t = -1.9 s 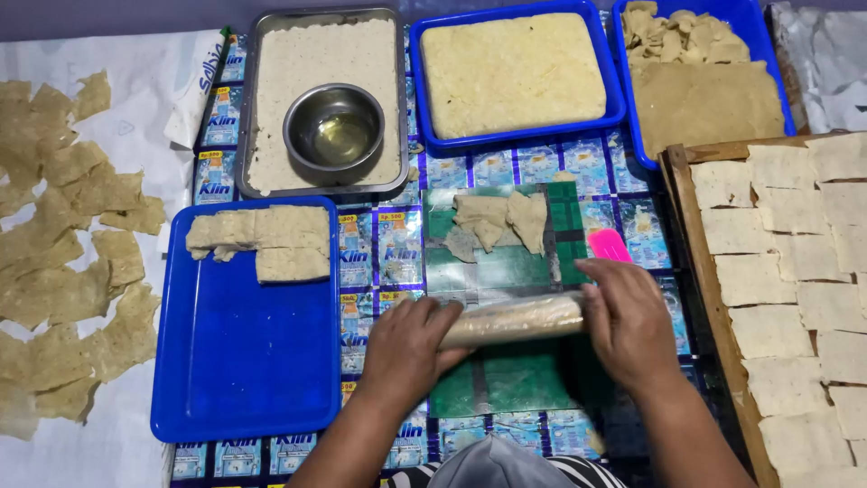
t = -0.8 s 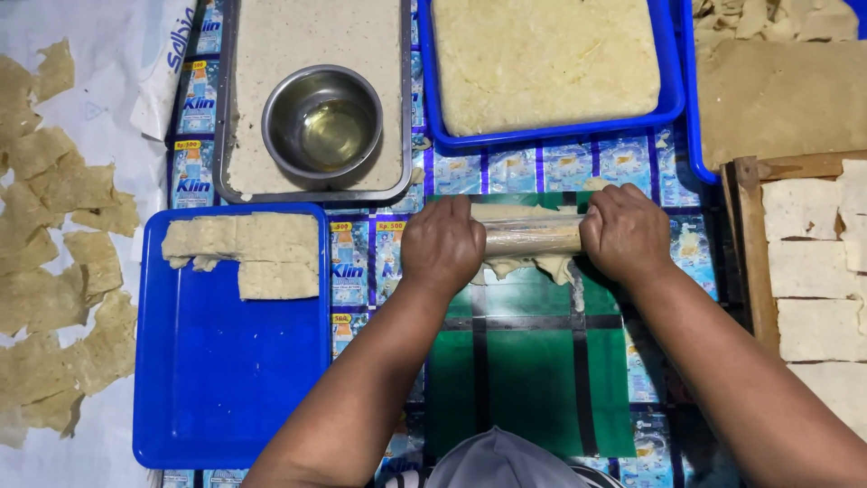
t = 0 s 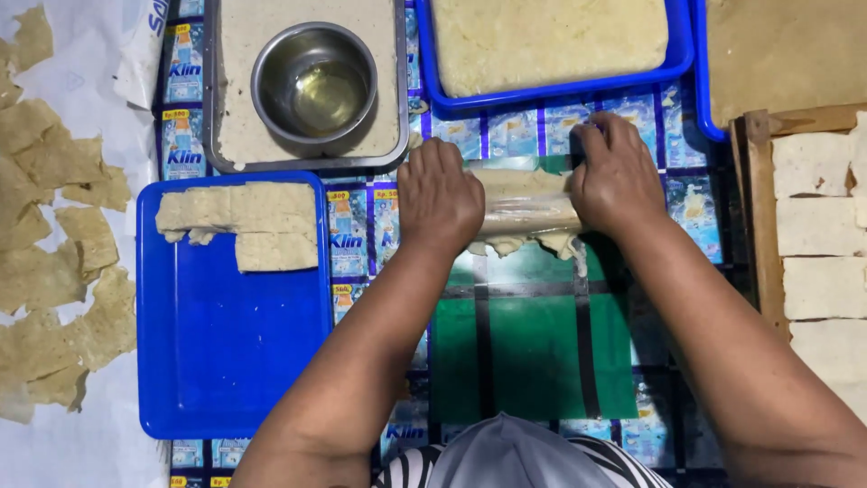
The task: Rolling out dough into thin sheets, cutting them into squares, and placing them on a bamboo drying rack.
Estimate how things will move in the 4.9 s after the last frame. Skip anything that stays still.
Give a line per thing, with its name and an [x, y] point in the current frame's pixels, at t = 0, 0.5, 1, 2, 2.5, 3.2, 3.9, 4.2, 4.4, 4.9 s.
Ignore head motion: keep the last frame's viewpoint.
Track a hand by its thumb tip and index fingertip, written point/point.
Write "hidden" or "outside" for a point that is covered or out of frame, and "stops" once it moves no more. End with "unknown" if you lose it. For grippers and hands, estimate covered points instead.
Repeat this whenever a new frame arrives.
plastic-wrapped wooden rolling pin: [526, 214] [526, 254] [524, 239] [531, 275] [527, 264] [524, 303] [521, 284] [513, 224] [513, 234] [510, 209]
ragged dough sheet: [526, 217] [520, 227] [518, 217] [526, 247] [521, 236] [517, 252] [518, 248] [513, 250] [514, 254] [516, 246]
left hand: [470, 174]/[456, 165] [476, 244]/[464, 198] [473, 232]/[463, 191] [476, 251]/[465, 208] [471, 246]/[462, 205] [462, 288]/[454, 244] [475, 255]/[459, 214] [466, 138]/[440, 100] [463, 172]/[442, 136] [462, 163]/[446, 125]
right hand: [587, 164]/[580, 134] [579, 229]/[581, 181] [577, 213]/[574, 171] [584, 230]/[585, 187] [579, 229]/[573, 196] [578, 275]/[581, 233] [564, 244]/[581, 200] [560, 137]/[581, 94] [562, 177]/[577, 137] [546, 165]/[575, 126]

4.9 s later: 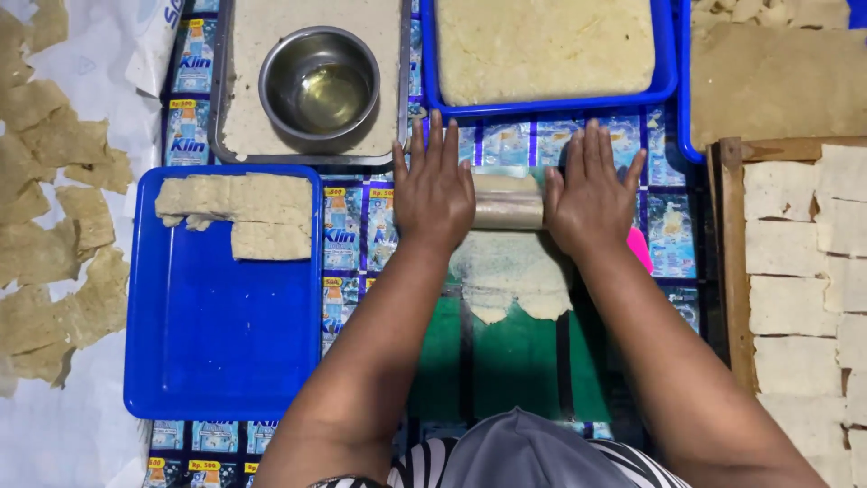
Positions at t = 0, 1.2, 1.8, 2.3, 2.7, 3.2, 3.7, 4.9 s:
plastic-wrapped wooden rolling pin: [509, 210] [511, 274] [523, 303] [494, 377] [493, 376] [491, 377] [492, 375] [484, 376]
pink plastic spatula: [641, 256] [641, 256] [642, 277] [646, 263] [637, 242] [629, 229] [629, 233] [560, 234]
left hand: [466, 161]/[453, 123] [465, 250]/[455, 204] [486, 323]/[478, 286] [452, 381]/[457, 355] stops
right hand: [547, 170]/[578, 135] [552, 258]/[566, 218] [636, 295]/[651, 282] [658, 293]/[662, 268] [636, 250]/[631, 242] [625, 227]/[605, 214] [634, 241]/[620, 232] [549, 237]/[538, 232]

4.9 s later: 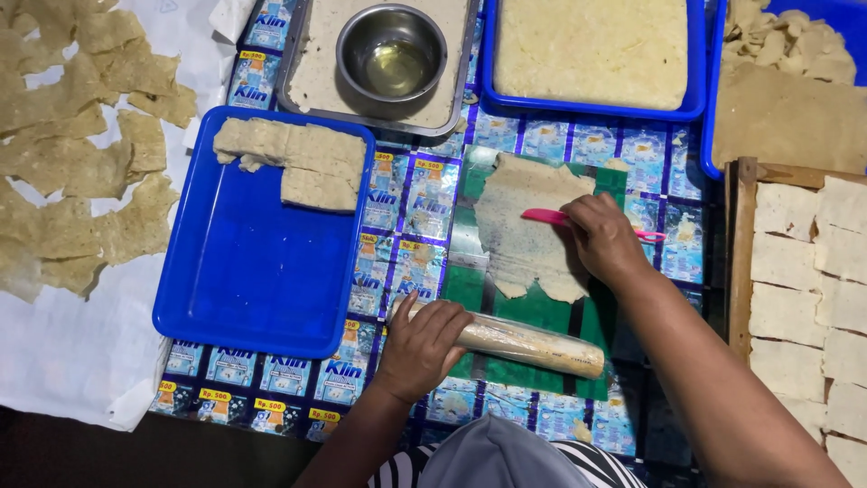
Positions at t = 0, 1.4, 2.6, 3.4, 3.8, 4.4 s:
plastic-wrapped wooden rolling pin: [501, 338] [498, 351] [492, 351] [476, 383] stops
pink plastic spatula: [580, 224] [648, 284] [539, 262] [591, 336] [576, 330] [579, 292]
left hand: [470, 342]/[473, 314] [488, 364]/[471, 322] [483, 361]/[465, 321] [462, 352]/[446, 340] [455, 354]/[444, 344] [451, 344]/[446, 336]
right hand: [571, 222]/[563, 215] [643, 287]/[634, 274] [522, 270]/[519, 258] [590, 323]/[603, 326] [575, 332]/[585, 337] [579, 289]/[589, 290]

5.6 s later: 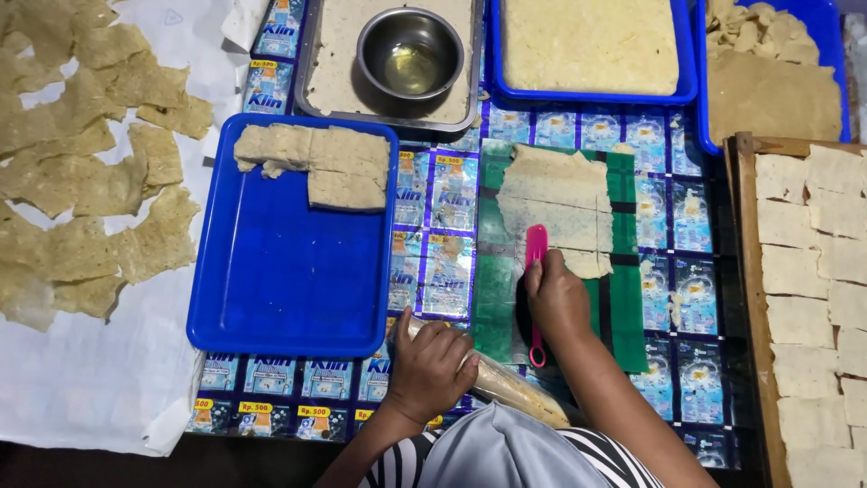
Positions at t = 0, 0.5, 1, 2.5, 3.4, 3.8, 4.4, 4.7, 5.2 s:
plastic-wrapped wooden rolling pin: [493, 380] [484, 370] [478, 370] [509, 382] [506, 382] [510, 382] stops
pink plastic spatula: [536, 287] [531, 268] [529, 257] [601, 310] [545, 285] [648, 232] [602, 211] [589, 209] [581, 208]
crumpled dough trimming: [580, 264] [580, 264] [580, 264] [577, 267] [471, 275] stops
right hand: [538, 267]/[548, 270] [531, 247]/[544, 250] [529, 237]/[542, 242] [600, 284]/[592, 296] [551, 304]/[545, 278] [658, 247]/[654, 237] [601, 219]/[604, 210] [588, 214]/[590, 211] [581, 214]/[581, 209]

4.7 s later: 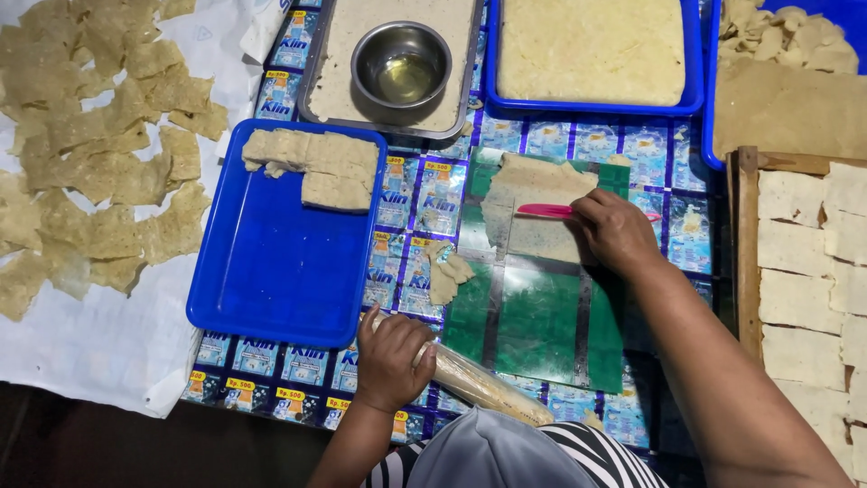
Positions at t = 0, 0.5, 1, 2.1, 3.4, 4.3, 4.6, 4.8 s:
pink plastic spatula: [576, 213] [568, 211] [576, 214] [611, 335] [535, 306] [526, 233] [586, 219] [618, 259]
right hand: [574, 219]/[577, 215] [567, 218]/[568, 213] [577, 219]/[577, 218] [614, 318]/[599, 328] [556, 339]/[535, 300] [537, 242]/[529, 223] [588, 216]/[589, 228] [620, 261]/[617, 268]

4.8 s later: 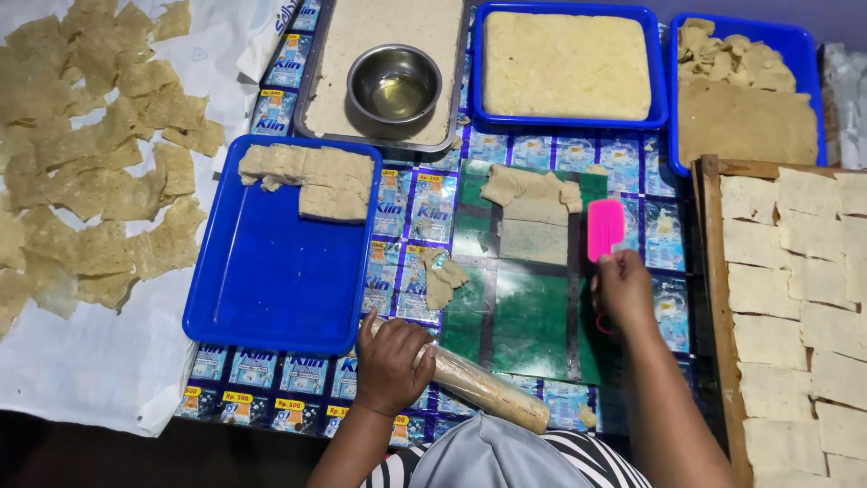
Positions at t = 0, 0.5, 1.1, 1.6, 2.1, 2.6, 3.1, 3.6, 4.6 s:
plastic-wrapped wooden rolling pin: [461, 377] [458, 376] [462, 371] [462, 371] [462, 371] [462, 371] [462, 371] [462, 371] [491, 347]
pink plastic spatula: [604, 258] [581, 283] [557, 282] [564, 277] [537, 278] [547, 278] [607, 314] [841, 399] outside
thin cut dough square: [534, 241] [534, 241] [530, 241] [534, 244] [506, 243] [478, 241] [544, 310] [736, 392] outside
left hand: [431, 346]/[431, 338] [435, 339]/[431, 337] [503, 259]/[518, 256] [529, 227]/[526, 235] [489, 231]/[486, 228] [470, 226]/[475, 222] [532, 299]/[529, 289] [668, 380]/[658, 348] [597, 354]/[595, 330]
right hand: [607, 259]/[604, 266] [579, 283]/[576, 296] [554, 282]/[550, 294] [565, 289]/[568, 289] [522, 283]/[526, 297] [530, 278]/[517, 290] [599, 306]/[569, 291] [828, 401]/[795, 388] outside

